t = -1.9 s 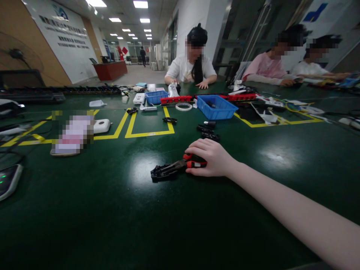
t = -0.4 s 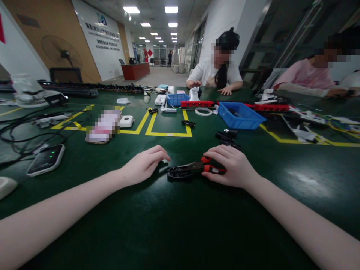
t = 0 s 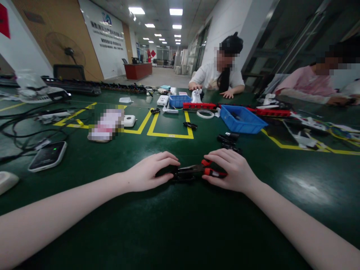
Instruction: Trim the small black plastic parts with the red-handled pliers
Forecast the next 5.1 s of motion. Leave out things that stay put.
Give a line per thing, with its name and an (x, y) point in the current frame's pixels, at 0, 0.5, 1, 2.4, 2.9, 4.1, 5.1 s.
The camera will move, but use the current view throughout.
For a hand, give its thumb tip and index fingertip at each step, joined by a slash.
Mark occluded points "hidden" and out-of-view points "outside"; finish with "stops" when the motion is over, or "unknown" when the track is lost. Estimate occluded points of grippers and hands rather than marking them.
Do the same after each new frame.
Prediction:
red-handled pliers: (204, 170) (205, 169) (205, 169) (200, 175) (198, 176) (200, 174) (200, 169)
black plastic part: (182, 175) (172, 177) (172, 176) (169, 179) (169, 179) (170, 178) (170, 172)
left hand: (172, 176)/(182, 168) (173, 185)/(185, 167) (172, 186)/(180, 175) (174, 192)/(173, 178) (173, 192)/(173, 179) (170, 188)/(179, 177) (171, 179)/(176, 169)
right hand: (204, 175)/(202, 159) (204, 174)/(205, 159) (205, 173)/(206, 159) (201, 180)/(200, 165) (199, 182)/(198, 168) (201, 179)/(201, 168) (201, 173)/(203, 163)

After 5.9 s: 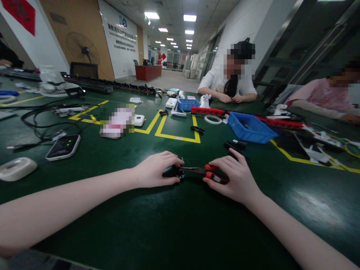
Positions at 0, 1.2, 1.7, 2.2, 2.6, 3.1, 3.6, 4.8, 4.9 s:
left hand: (177, 180)/(184, 166) (176, 180)/(181, 174) (176, 180)/(182, 174) (176, 180)/(182, 174) (176, 180)/(180, 174) (178, 181)/(179, 173) (177, 178)/(179, 173) (175, 178)/(181, 175) (176, 179)/(181, 175)

